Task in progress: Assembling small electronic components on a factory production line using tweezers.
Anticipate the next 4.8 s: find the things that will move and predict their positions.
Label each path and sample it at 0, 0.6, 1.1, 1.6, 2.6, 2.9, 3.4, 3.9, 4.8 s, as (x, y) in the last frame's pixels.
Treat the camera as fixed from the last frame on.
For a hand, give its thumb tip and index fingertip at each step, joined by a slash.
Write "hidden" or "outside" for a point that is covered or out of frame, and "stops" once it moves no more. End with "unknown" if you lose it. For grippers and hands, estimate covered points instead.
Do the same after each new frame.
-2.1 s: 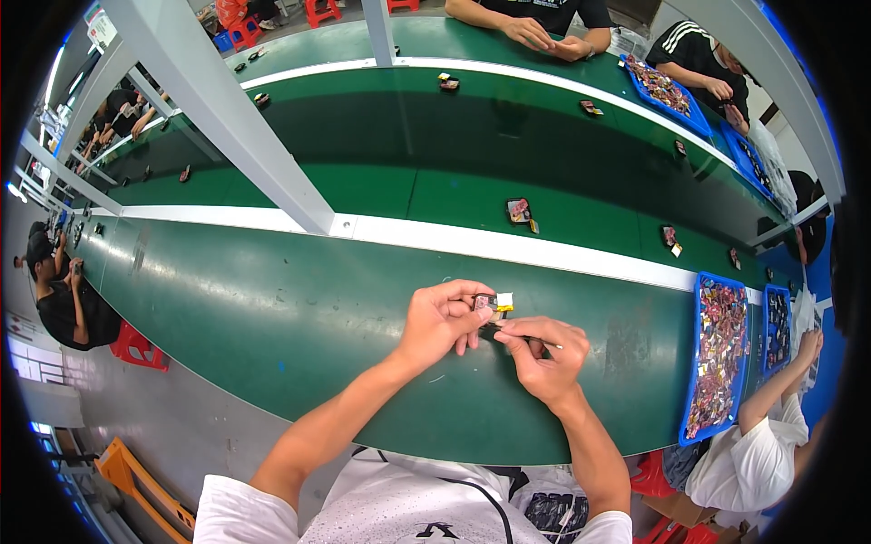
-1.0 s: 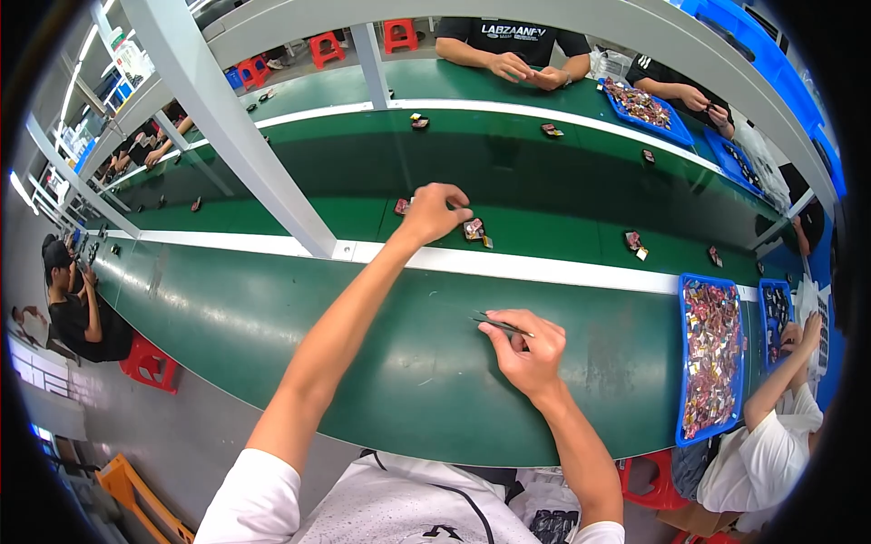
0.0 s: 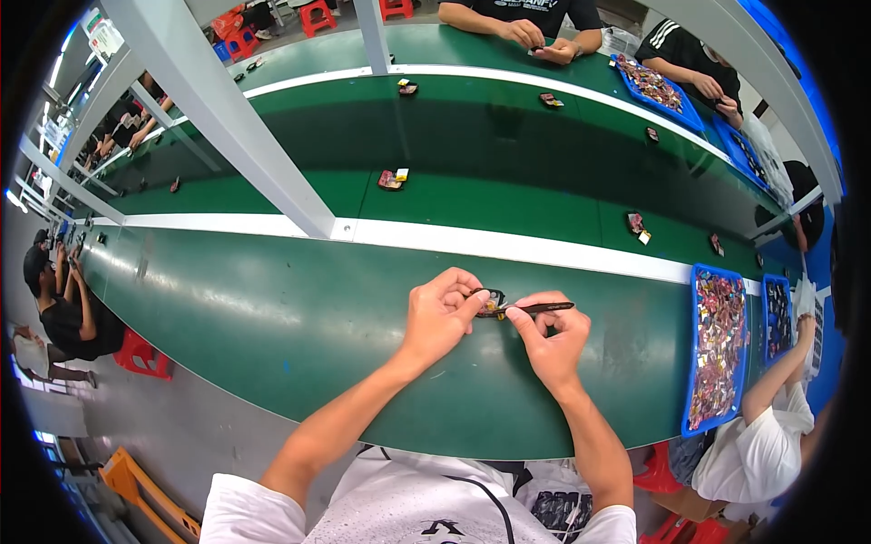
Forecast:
black tweezers: (539, 309) (551, 301) (558, 302) (569, 300) (594, 312) (599, 316) (607, 317) (611, 320) (621, 325)
small black electronic module with battery: (491, 303) (504, 302) (517, 303) (535, 303) (568, 308) (576, 309) (590, 307) (598, 307) (604, 303)
left hand: (485, 294)/(479, 290) (494, 296)/(489, 292) (503, 296)/(498, 290) (516, 301)/(511, 291) (540, 295)/(546, 290) (547, 296)/(553, 292) (557, 297)/(562, 290) (564, 297)/(567, 290) (577, 294)/(575, 283)
right hand: (513, 308)/(521, 304) (527, 304)/(534, 301) (534, 304)/(540, 300) (549, 305)/(550, 300) (570, 314)/(576, 308) (573, 317)/(581, 313) (582, 318)/(590, 312) (589, 320)/(598, 315) (603, 322)/(611, 318)

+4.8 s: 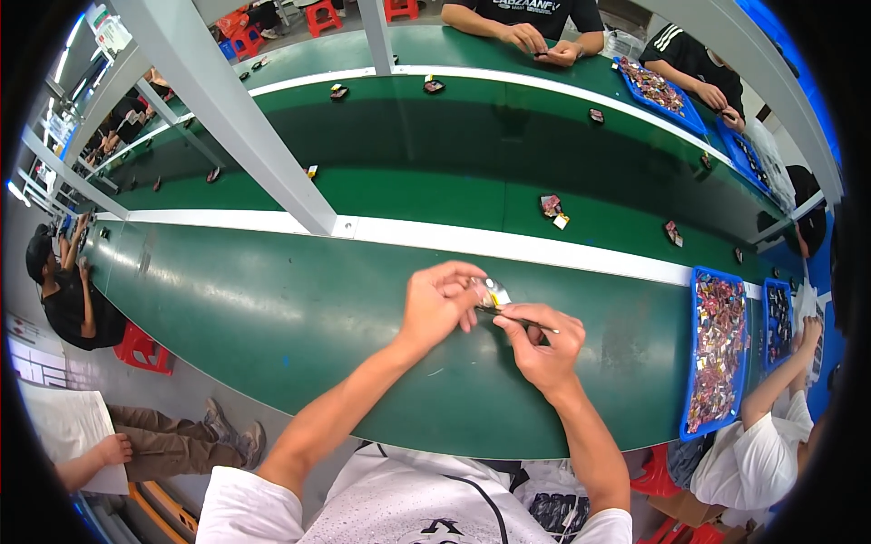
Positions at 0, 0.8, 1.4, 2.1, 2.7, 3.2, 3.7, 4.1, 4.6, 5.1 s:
black tweezers: (524, 321) (532, 319) (558, 317) (569, 311) (584, 304) (594, 303) (604, 315) (608, 318) (613, 319) (619, 320)
small black electronic module with battery: (489, 294) (413, 170) stops
small black electronic module with battery: (551, 207) (548, 210) (511, 280) (525, 309) (542, 309) (552, 309) (566, 308) (574, 306) (584, 305) (595, 305)
left hand: (482, 285)/(483, 273) (549, 197)/(533, 189) (503, 262)/(501, 263) (518, 294)/(516, 290) (530, 299)/(530, 292) (538, 299)/(540, 289) (548, 294)/(552, 290) (553, 294)/(557, 289) (559, 292)/(564, 286) (568, 295)/(571, 288)
right hand: (503, 317)/(509, 312) (516, 317)/(527, 313) (533, 316)/(542, 316) (549, 313)/(556, 310) (560, 307)/(567, 303) (572, 306)/(578, 301) (578, 314)/(585, 310) (582, 316)/(589, 314) (589, 316)/(596, 311) (597, 316)/(603, 312)

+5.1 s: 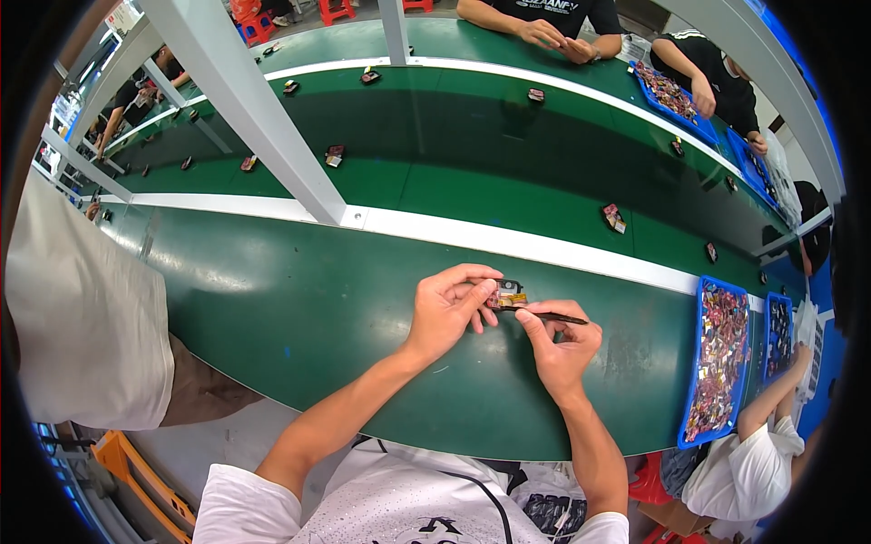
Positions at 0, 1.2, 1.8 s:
black tweezers: (550, 316) (561, 325) (565, 336)
small black electronic module with battery: (508, 295) (522, 306) (529, 311)
left hand: (490, 283)/(498, 277) (509, 286)/(515, 288) (518, 290)/(522, 293)
right hand: (524, 310)/(531, 305) (535, 322)/(544, 315) (540, 327)/(547, 327)

